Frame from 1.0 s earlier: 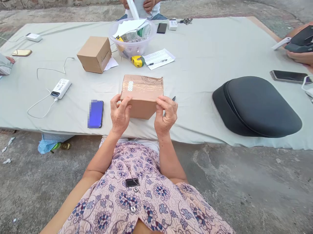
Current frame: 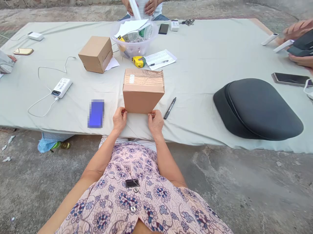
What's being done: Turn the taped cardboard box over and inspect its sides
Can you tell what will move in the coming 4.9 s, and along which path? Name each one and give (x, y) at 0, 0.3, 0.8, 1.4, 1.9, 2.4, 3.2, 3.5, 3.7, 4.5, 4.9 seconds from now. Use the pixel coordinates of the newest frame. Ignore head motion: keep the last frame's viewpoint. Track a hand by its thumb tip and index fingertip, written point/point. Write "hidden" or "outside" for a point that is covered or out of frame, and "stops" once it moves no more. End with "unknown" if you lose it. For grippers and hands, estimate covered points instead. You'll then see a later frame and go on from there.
left hand: (125, 112)/(126, 111) (125, 112)/(125, 108) (123, 110)/(123, 104) (123, 105)/(127, 100) (128, 103)/(132, 97) (136, 103)/(139, 97) stops
right hand: (150, 114)/(150, 113) (148, 115)/(148, 114) (136, 121)/(134, 117) (157, 104)/(159, 98) (149, 104)/(150, 101) (143, 104)/(143, 100) (145, 105)/(142, 100) (146, 106)/(142, 100) stops

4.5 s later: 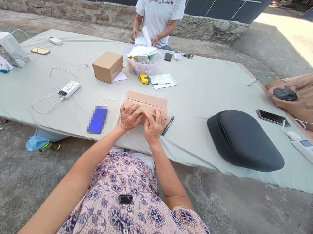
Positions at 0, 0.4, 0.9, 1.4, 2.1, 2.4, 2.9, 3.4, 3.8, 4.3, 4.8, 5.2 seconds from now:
left hand: (140, 115)/(141, 111) (138, 115)/(141, 110) (135, 113)/(140, 109) (129, 112)/(134, 106) (129, 117)/(128, 107) (128, 116)/(125, 105) (126, 114)/(124, 111) (124, 115)/(124, 113) (125, 117)/(124, 116) (124, 117)/(124, 118) (124, 118)/(124, 115) (125, 118)/(124, 118)
right hand: (148, 120)/(144, 113) (148, 120)/(146, 113) (158, 121)/(153, 114) (156, 124)/(156, 115) (150, 127)/(159, 118) (151, 127)/(159, 118) (151, 128)/(157, 120) (153, 128)/(154, 123) (153, 128)/(152, 125) stops

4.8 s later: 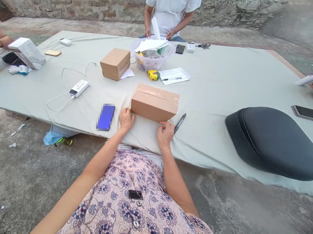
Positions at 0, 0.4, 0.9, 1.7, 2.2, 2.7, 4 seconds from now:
taped cardboard box with black print: (155, 103) (156, 105) (159, 104) (153, 110) (152, 109) stops
left hand: (132, 115)/(132, 112) (133, 115)/(132, 116) (133, 112)/(132, 110) (137, 117)/(132, 106) (135, 115)/(132, 104) (134, 114)/(132, 103) (138, 114)/(134, 109)
right hand: (162, 126)/(160, 124) (162, 126)/(161, 124) (165, 126)/(167, 123) (164, 126)/(170, 122) (165, 125)/(173, 119) (164, 125)/(170, 119) (161, 126)/(167, 120)

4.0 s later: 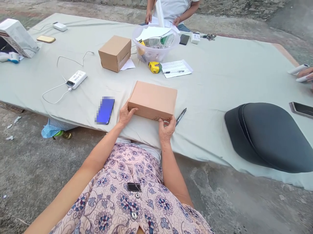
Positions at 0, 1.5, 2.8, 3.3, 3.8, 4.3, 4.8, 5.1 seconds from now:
left hand: (138, 108)/(133, 102) (142, 113)/(131, 96) (138, 112)/(130, 97) (140, 106)/(132, 99) (140, 108)/(133, 95) (145, 94)/(137, 91) (141, 105)/(134, 97) (138, 109)/(134, 101)
right hand: (161, 120)/(167, 114) (160, 119)/(166, 115) (167, 122)/(169, 118) (167, 123)/(171, 118) (169, 118)/(171, 116) (170, 103)/(172, 109) (160, 109)/(168, 111) (159, 116)/(167, 112)

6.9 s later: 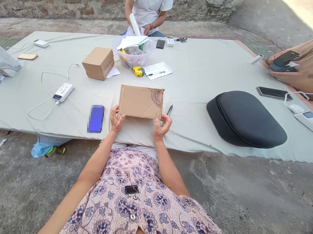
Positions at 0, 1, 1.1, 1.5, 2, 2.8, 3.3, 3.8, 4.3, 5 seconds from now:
taped cardboard box with black print: (141, 102) (141, 105) (141, 105) (140, 105) (140, 106) (140, 106) (142, 105) (141, 108) stops
left hand: (123, 116)/(119, 106) (138, 113)/(132, 105) (137, 112)/(132, 105) (135, 112)/(132, 106) (129, 114)/(119, 105) (124, 120)/(120, 110) (123, 118)/(121, 111) (133, 120)/(119, 112) (138, 123)/(115, 110) (128, 119)/(116, 108)
right hand: (157, 120)/(162, 116) (141, 113)/(152, 104) (141, 112)/(153, 104) (152, 114)/(161, 105) (158, 116)/(160, 112) (152, 123)/(156, 116) (157, 123)/(161, 116) (150, 123)/(161, 117) (143, 122)/(161, 114) (161, 121)/(164, 117)

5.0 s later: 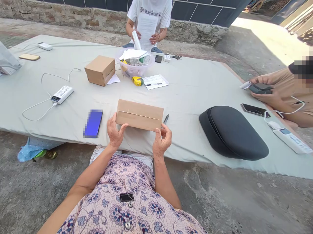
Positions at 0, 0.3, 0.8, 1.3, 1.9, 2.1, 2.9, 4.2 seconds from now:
taped cardboard box with black print: (139, 115) (139, 114) (146, 119) (137, 109) (140, 109) (140, 109) (140, 112) (139, 114)
left hand: (127, 124)/(115, 113) (125, 122)/(116, 111) (127, 126)/(122, 117) (132, 125)/(138, 119) (136, 124)/(140, 117) (135, 125)/(139, 117) (143, 132)/(125, 109) (124, 122)/(119, 108)
right hand: (158, 128)/(161, 125) (159, 127)/(160, 124) (156, 121)/(171, 110) (143, 127)/(145, 123) (139, 120)/(160, 106) (141, 119)/(153, 109) (143, 129)/(148, 123) (156, 125)/(157, 119)

